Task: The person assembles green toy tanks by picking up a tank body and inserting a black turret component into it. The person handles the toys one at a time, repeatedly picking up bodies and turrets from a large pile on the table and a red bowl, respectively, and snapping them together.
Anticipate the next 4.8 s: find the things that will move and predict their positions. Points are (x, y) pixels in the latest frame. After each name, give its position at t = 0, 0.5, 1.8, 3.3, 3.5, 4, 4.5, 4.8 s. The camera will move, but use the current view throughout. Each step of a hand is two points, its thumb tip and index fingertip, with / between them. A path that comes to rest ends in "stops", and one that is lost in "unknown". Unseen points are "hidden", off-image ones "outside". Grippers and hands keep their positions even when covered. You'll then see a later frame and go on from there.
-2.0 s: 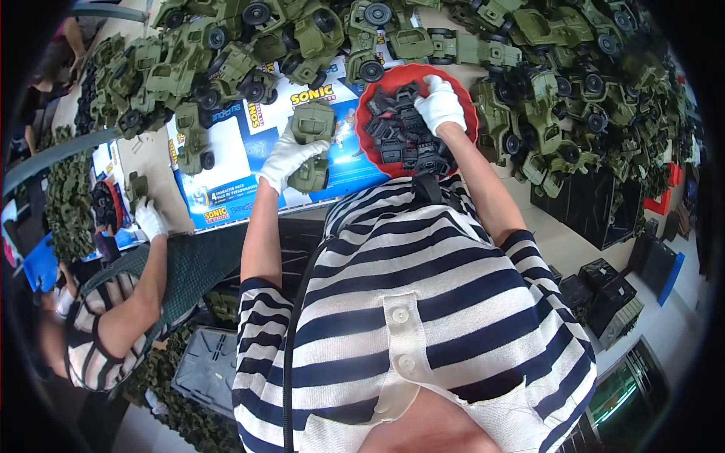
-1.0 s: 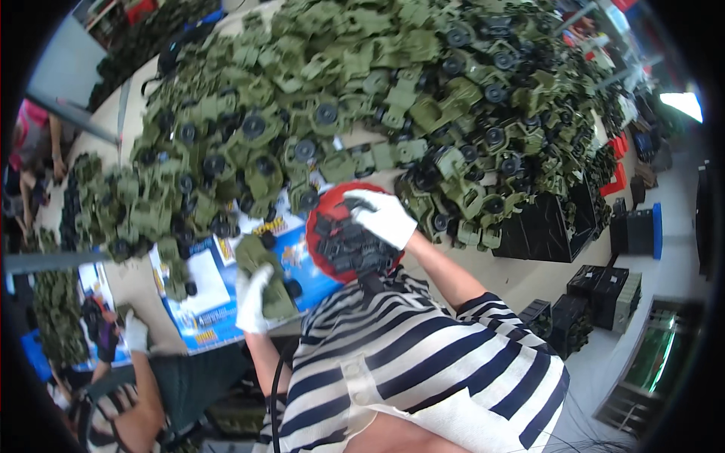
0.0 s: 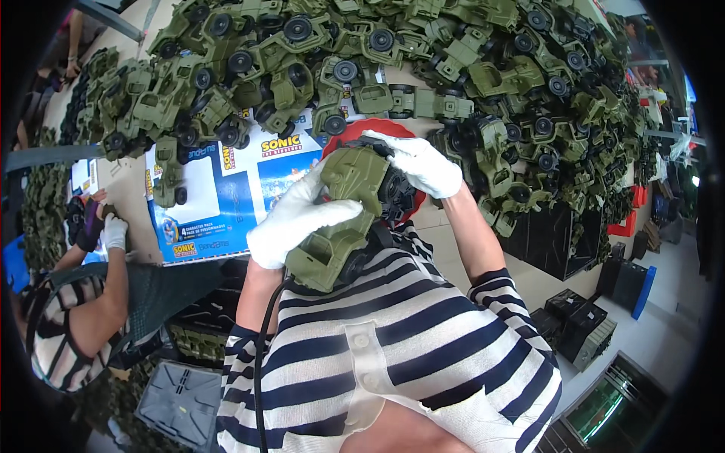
green toy vehicle body: hidden hidden hidden (285, 181) (271, 194) (321, 209) (329, 209) (330, 209)
black plastic part: hidden hidden hidden hidden hidden (352, 152) (364, 139) (361, 142)
left hand: (358, 208)/(353, 156) (369, 203)/(342, 142) (300, 112)/(284, 99) (261, 175)/(268, 156) (270, 181)/(263, 165) (334, 220)/(339, 166) (347, 207)/(347, 162) (347, 205)/(347, 165)
right hand: (389, 161)/(364, 138) (391, 140)/(364, 135) (661, 109)/(646, 97) (320, 221)/(328, 184) (359, 177)/(360, 156) (369, 149)/(360, 141) (378, 143)/(357, 128) (375, 148)/(354, 131)

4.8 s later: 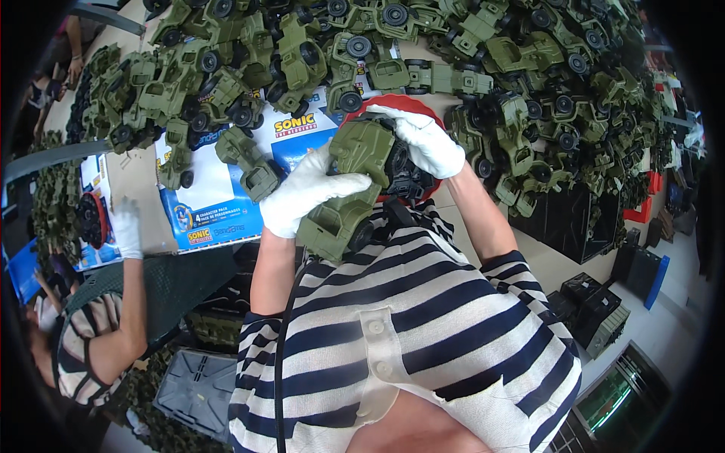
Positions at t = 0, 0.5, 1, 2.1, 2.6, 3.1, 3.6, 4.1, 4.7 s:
green toy vehicle body: (349, 188) (374, 172) (371, 193) hidden hidden hidden hidden hidden hidden
green toy vehicle body: (249, 163) (249, 163) (249, 163) (280, 178) (291, 175) (348, 179) (345, 184) (348, 179) (351, 182)
black plastic part: (379, 118) (380, 106) (373, 131) hidden hidden hidden hidden hidden hidden
black plastic part: hidden hidden hidden hidden (392, 148) (390, 126) (374, 119) (377, 111) (377, 113)
left hand: (367, 184)/(365, 142) (390, 168)/(362, 114) (370, 153)/(363, 122) (290, 177)/(254, 153) (307, 170)/(297, 148) (359, 194)/(349, 133) (363, 184)/(358, 138) (368, 173)/(365, 138) (368, 172)/(365, 143)
right hand: (394, 124)/(372, 107) (401, 101)/(369, 104) (366, 168)/(375, 122) (407, 128)/(410, 114) (397, 155)/(404, 141) (391, 134)/(382, 116) (392, 131)/(367, 110) (393, 117)/(372, 101) (395, 117)/(373, 108)

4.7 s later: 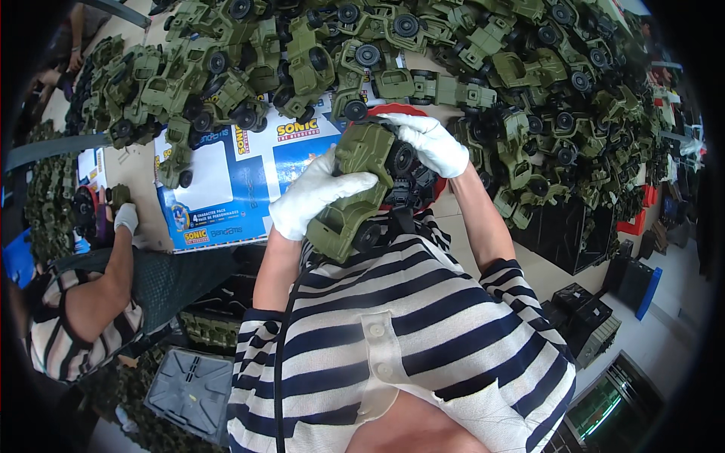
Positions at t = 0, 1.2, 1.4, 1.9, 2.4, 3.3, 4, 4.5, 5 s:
green toy vehicle body: (355, 190) (387, 163) (624, 41) hidden hidden hidden hidden hidden hidden
green toy vehicle body: (309, 63) (309, 63) (309, 63) (305, 148) (301, 160) (351, 196) (376, 184) (376, 191) (375, 190)
black plastic part: (383, 122) (379, 102) hidden hidden hidden hidden hidden hidden hidden
black plastic part: hidden hidden hidden (420, 150) (403, 137) (383, 134) (385, 120) (393, 122) (396, 119)
left hand: (373, 181)/(369, 152) (364, 112)/(357, 92) (331, 66)/(277, 48) (270, 174)/(283, 163) (316, 167)/(281, 135) (369, 189)/(363, 165) (398, 176)/(382, 143) (393, 177)/(391, 153) (390, 176)/(389, 151)
right hand: (401, 128)/(379, 118) (393, 166)/(390, 134) (636, 74)/(613, 55) (421, 152)/(432, 142) (397, 145)/(411, 125) (399, 150)/(378, 122) (406, 119)/(379, 117) (410, 129)/(386, 113) (413, 128)/(385, 112)

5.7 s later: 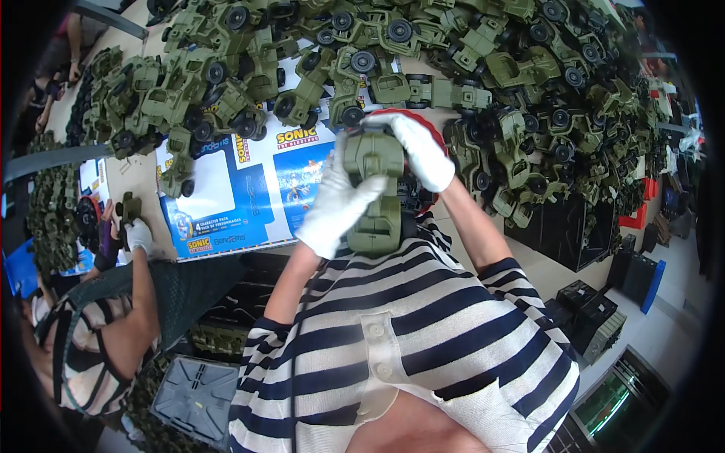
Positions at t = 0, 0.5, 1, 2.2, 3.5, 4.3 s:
green toy vehicle body: (377, 189) (376, 202) (583, 58) hidden hidden hidden
green toy vehicle body: (302, 93) (302, 93) (302, 76) (287, 178) (355, 196) (358, 199)
black plastic part: (377, 127) (378, 143) hidden hidden hidden hidden
left hand: (389, 175)/(367, 128) (371, 152)/(365, 136) (314, 81)/(290, 72) (274, 182)/(278, 157) (365, 210)/(351, 150) (366, 197)/(363, 154)
right hand: (392, 121)/(368, 121) (379, 161)/(379, 137) (601, 81)/(578, 54) (403, 148)/(408, 144) (406, 141)/(401, 116) (403, 144)/(384, 124)

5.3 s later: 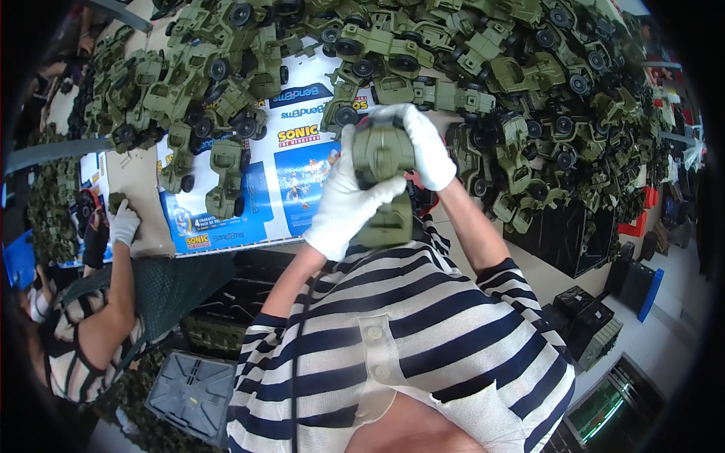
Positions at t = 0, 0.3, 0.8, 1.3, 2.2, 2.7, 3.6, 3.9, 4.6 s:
green toy vehicle body: (382, 183) (372, 194) (362, 184) hidden hidden hidden hidden hidden hidden
green toy vehicle body: (227, 178) (227, 178) (227, 178) (234, 170) (263, 189) (335, 199) (345, 203) (373, 188) (365, 204)
black plastic part: (383, 120) (362, 135) hidden hidden hidden hidden hidden hidden hidden
black plastic part: hidden hidden hidden hidden (379, 154) (355, 138) (370, 138) (377, 126) (361, 141)
left hand: (394, 181)/(347, 132) (368, 158)/(355, 125) (334, 140)/(319, 116) (237, 186)/(218, 160) (276, 180)/(268, 167) (351, 198)/(346, 160) (368, 192)/(363, 168) (393, 180)/(338, 121) (371, 167)/(351, 133)
right hand: (406, 111)/(376, 118) (368, 162)/(367, 124) (368, 191)/(366, 161) (646, 103)/(640, 86) (384, 164)/(382, 145) (379, 135)/(369, 120) (392, 148)/(373, 131) (396, 119)/(373, 122) (372, 155)/(364, 133)

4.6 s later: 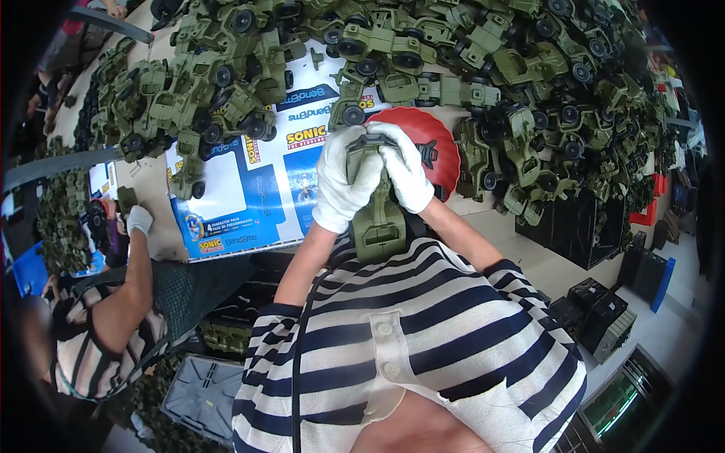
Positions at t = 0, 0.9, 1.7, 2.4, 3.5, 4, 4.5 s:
green toy vehicle body: (375, 200) (392, 144) hidden hidden hidden hidden hidden
green toy vehicle body: (268, 68) (268, 68) (261, 154) (297, 201) (345, 209) (343, 202) (387, 188)
black plastic part: hidden hidden (415, 147) (412, 138) (374, 145) (367, 136) (378, 127)
left hand: (380, 165)/(358, 132) (285, 102)/(235, 99) (236, 193)/(226, 171) (295, 171)/(270, 157) (364, 200)/(340, 151) (364, 189)/(341, 141) (382, 162)/(361, 119)
right hand: (381, 153)/(372, 132) (418, 161)/(399, 140) (414, 157)/(419, 140) (416, 145)/(434, 131) (388, 151)/(368, 137) (388, 136)/(366, 130) (389, 140)/(376, 121)

